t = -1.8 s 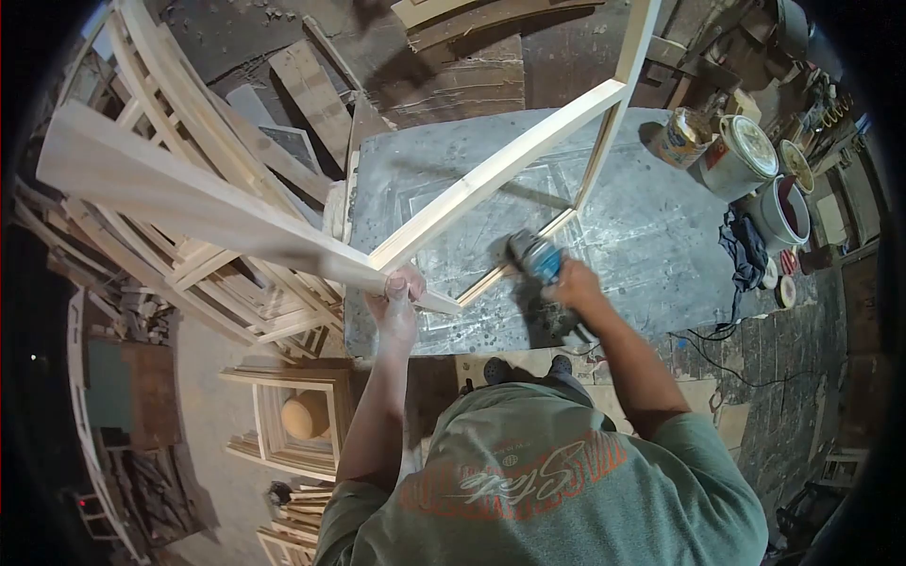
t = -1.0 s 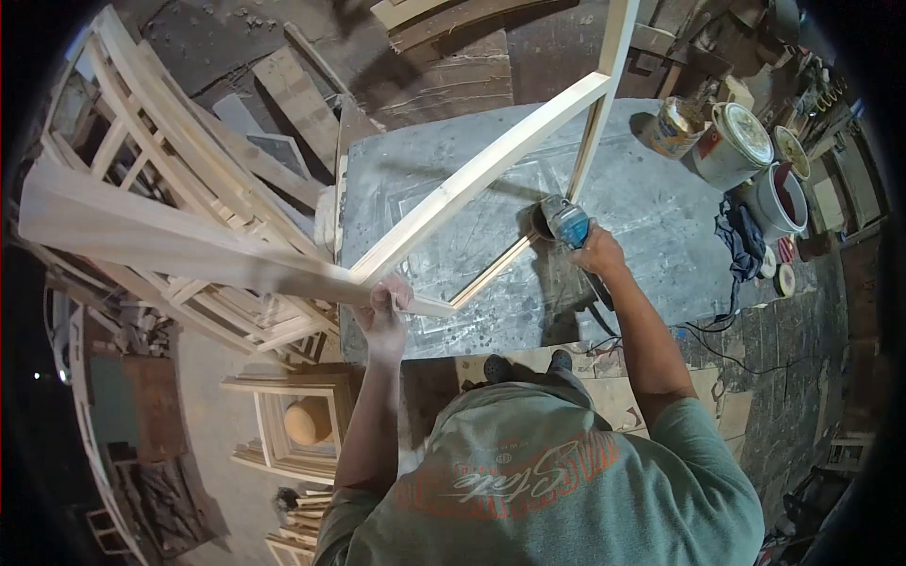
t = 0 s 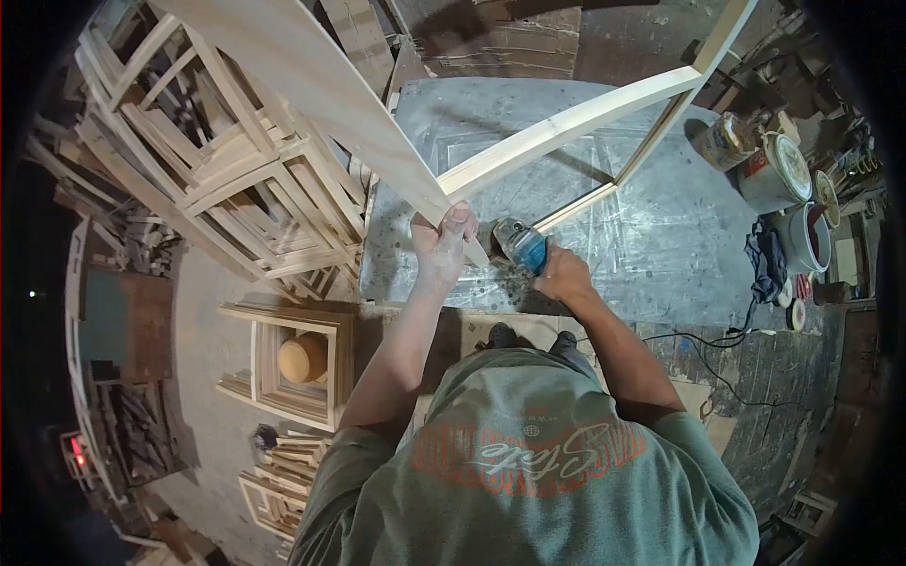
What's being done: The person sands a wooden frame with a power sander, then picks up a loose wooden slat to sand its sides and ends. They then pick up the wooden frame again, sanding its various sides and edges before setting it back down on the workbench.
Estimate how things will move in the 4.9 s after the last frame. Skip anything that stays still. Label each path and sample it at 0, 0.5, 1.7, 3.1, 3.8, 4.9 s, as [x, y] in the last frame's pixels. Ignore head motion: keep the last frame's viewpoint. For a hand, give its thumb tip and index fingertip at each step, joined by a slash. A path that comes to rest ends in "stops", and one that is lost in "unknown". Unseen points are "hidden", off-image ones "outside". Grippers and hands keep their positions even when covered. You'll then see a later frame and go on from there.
light wooden frame with two crossbars: [563, 127] [560, 127] [610, 133] [769, 473] [771, 469] [775, 451]
blue corded power sander: [527, 249] [539, 258] [645, 331] [738, 376] [698, 419] [690, 425]
left hand: [460, 209]/[462, 215] [460, 206]/[463, 208] [415, 196]/[377, 157] outside/[634, 534] outside/[638, 529] outside/[634, 527]
right hand: [539, 281]/[552, 247] [548, 292]/[564, 250] [635, 364]/[652, 331] [727, 420]/[766, 350] [695, 457]/[730, 391] [688, 458]/[725, 390]

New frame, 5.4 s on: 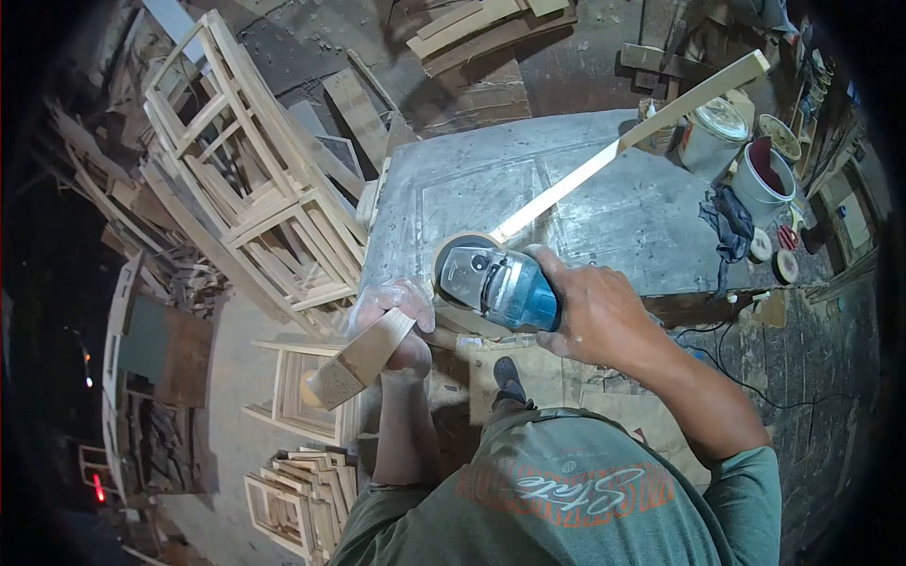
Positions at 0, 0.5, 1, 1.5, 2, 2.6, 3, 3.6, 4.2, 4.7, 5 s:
light wooden frame with two crossbars: [532, 212] [512, 223] [513, 225] [513, 220] [541, 219] [557, 210] [552, 211] [497, 190] [446, 122] [408, 133] [456, 188]
blue corded power sander: [515, 290] [632, 216] [538, 277] [586, 259] [599, 245] [664, 208] [656, 205] [579, 302] [709, 373] [679, 354] [605, 278]
left hand: [388, 372]/[400, 302] [394, 373]/[407, 302] [401, 377]/[410, 304] [402, 374]/[410, 303] [412, 381]/[416, 312] [409, 378]/[416, 318] [411, 376]/[411, 307] [319, 242]/[345, 223] [488, 119]/[460, 99] [428, 120]/[424, 139] [473, 183]/[470, 194]
right hand: [552, 334]/[541, 256] [637, 266]/[655, 199] [562, 328]/[567, 249] [602, 310]/[614, 233] [605, 298]/[628, 231] [654, 253]/[685, 200] [647, 253]/[680, 197] [594, 354]/[609, 280] [689, 399]/[710, 371] [659, 371]/[678, 352] [589, 295]/[609, 277]

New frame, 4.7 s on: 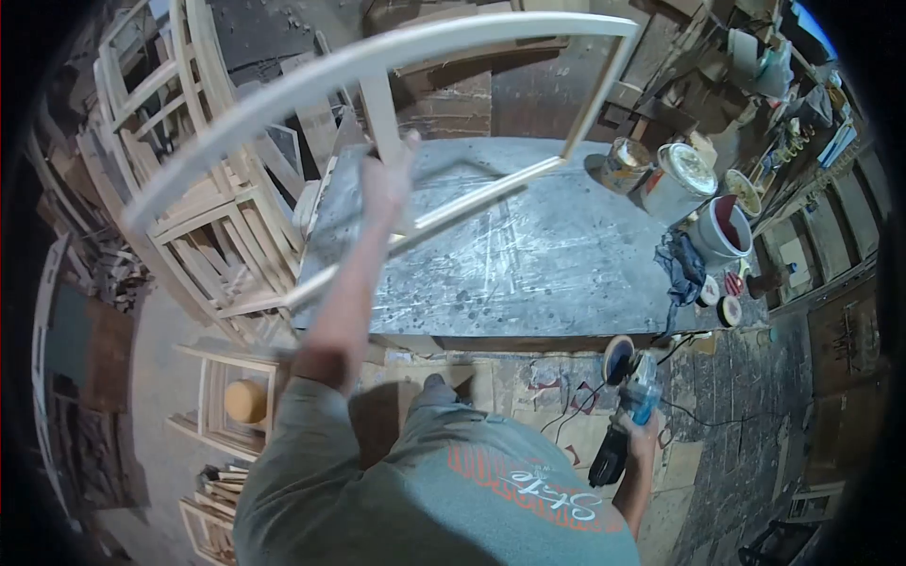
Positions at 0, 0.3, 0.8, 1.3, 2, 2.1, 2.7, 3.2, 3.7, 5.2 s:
light wooden frame with two crossbars: [388, 149] [421, 213] [408, 199] [426, 203] [431, 208] [430, 205] [421, 205] [412, 206] [418, 206] [430, 204]
blue corded power sander: [637, 400] [569, 324] [482, 255] [569, 230] [572, 230] [573, 228] [530, 242] [478, 253] [477, 264] [560, 242]
left hand: [417, 138]/[405, 159] [442, 210]/[435, 221] [415, 175]/[420, 184] [418, 187]/[421, 195] [410, 201]/[416, 208] [412, 199]/[419, 205] [416, 197]/[422, 198] [423, 196]/[425, 197] [419, 193]/[423, 195] [412, 199]/[420, 201]
right hand: [619, 416]/[635, 397] [553, 340]/[571, 322] [482, 281]/[506, 254] [558, 247]/[582, 236] [562, 248]/[586, 238] [565, 245]/[588, 235] [525, 262]/[549, 247] [479, 275]/[499, 252] [481, 289]/[501, 260] [555, 262]/[574, 249]

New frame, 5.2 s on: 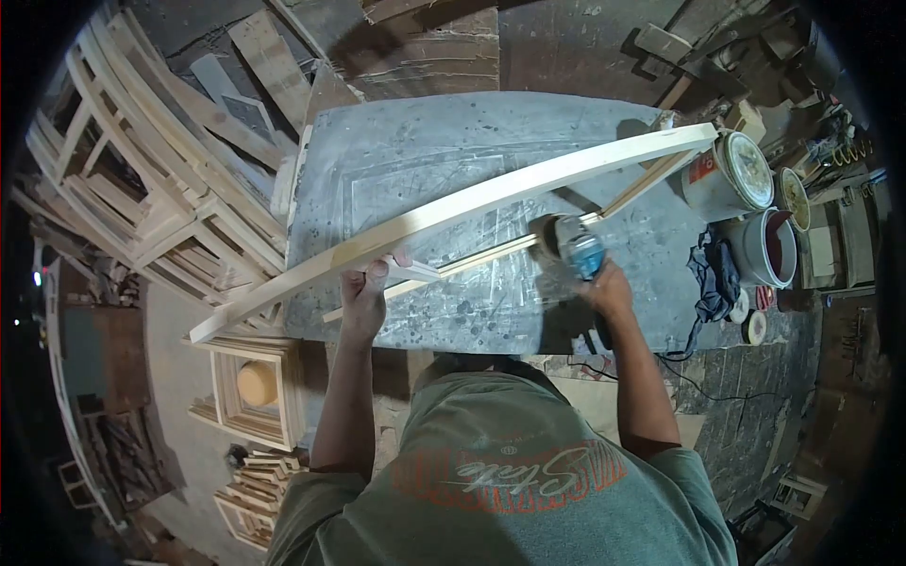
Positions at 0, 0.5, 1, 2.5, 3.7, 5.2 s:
light wooden frame with two crossbars: [406, 267] [356, 285] [271, 329] [293, 318] [276, 324] [457, 351]
blue corded power sander: [583, 256] [509, 334] [388, 327] [400, 321] [400, 317] [613, 455]
left hand: [381, 266]/[393, 259] [238, 309]/[259, 268] [215, 336]/[226, 302] [222, 331]/[234, 298] [207, 338]/[225, 303] [570, 330]/[550, 280]
right hand: [574, 285]/[599, 264] [503, 367]/[531, 339] [380, 355]/[410, 326] [389, 346]/[422, 320] [388, 344]/[420, 315] [594, 471]/[608, 452]

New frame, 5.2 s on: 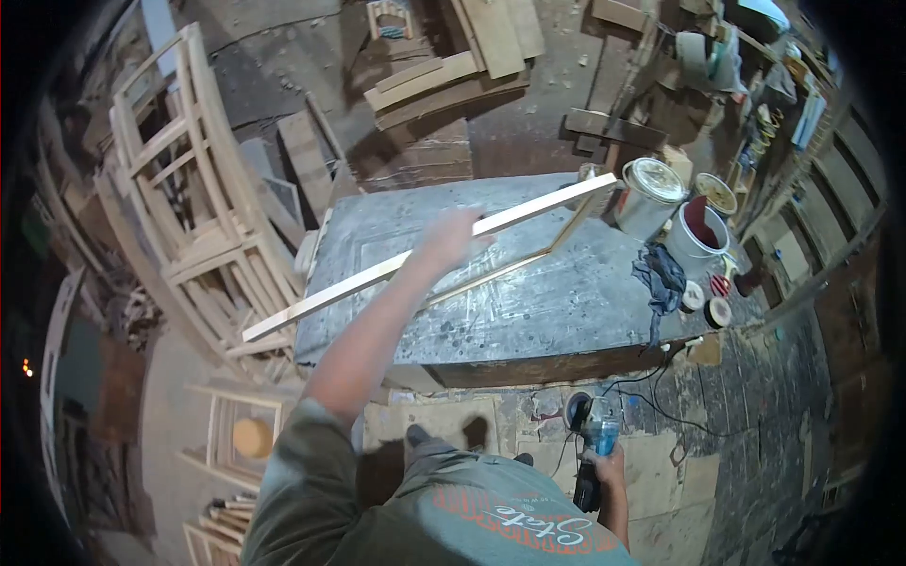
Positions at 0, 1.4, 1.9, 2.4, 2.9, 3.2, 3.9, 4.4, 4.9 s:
light wooden frame with two crossbars: [428, 269] [424, 238] [434, 250] [503, 350] [508, 391] [493, 368] [490, 370] [491, 368] [502, 364]
blue corded power sander: [600, 436] [616, 420] [619, 423] [647, 432] [656, 424] [637, 406] [515, 372] [598, 345] [618, 339]
left hand: [493, 240]/[478, 219] [331, 222]/[337, 236] [360, 252]/[343, 238] [390, 349]/[374, 327] [467, 403]/[450, 394] [454, 384]/[441, 378] [455, 382]/[443, 377] [455, 382]/[446, 371] [457, 381]/[442, 378]
right hand: [584, 455]/[596, 438] [603, 436]/[611, 422] [606, 438]/[617, 424] [638, 440]/[643, 433] [644, 431]/[649, 426] [622, 417]/[632, 408] [528, 397]/[539, 366] [591, 365]/[610, 346] [610, 357]/[631, 341]

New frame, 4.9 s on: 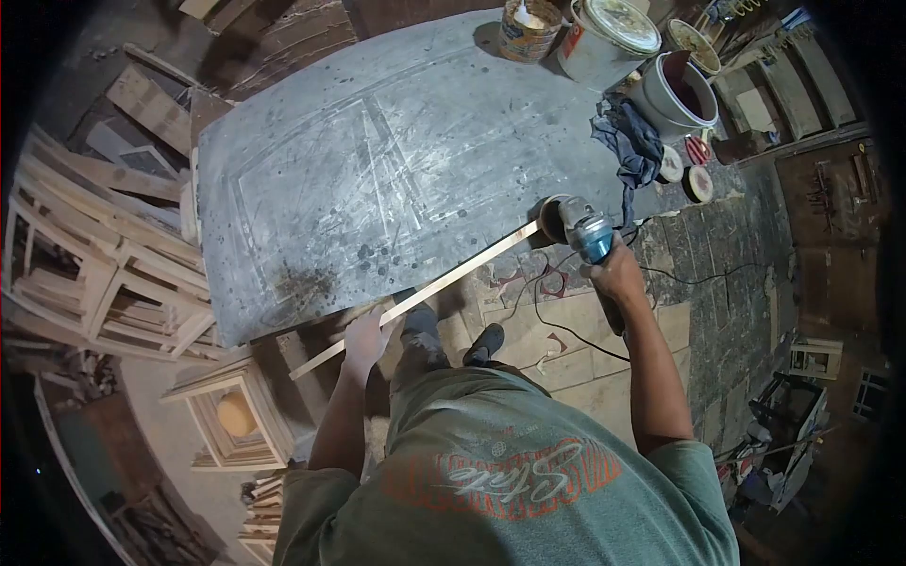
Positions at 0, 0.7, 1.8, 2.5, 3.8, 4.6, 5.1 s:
light wooden frame with two crossbars: [446, 280] [439, 286] [430, 293] [334, 379] [319, 191] [278, 262] [277, 254]
blue corded power sander: [592, 239] [577, 247] [547, 264] [674, 281] [577, 270] [281, 417] [276, 416]
left hand: [398, 319]/[381, 317] [370, 341]/[356, 334] [367, 347]/[347, 342] [169, 495]/[151, 463] [248, 317]/[239, 321] [245, 343]/[235, 326] [245, 335]/[237, 325]
right hand: [585, 266]/[607, 238] [574, 277]/[597, 246] [547, 297]/[560, 263] [664, 288]/[664, 277] [553, 323]/[575, 246] [328, 439]/[251, 385] [323, 441]/[247, 382]

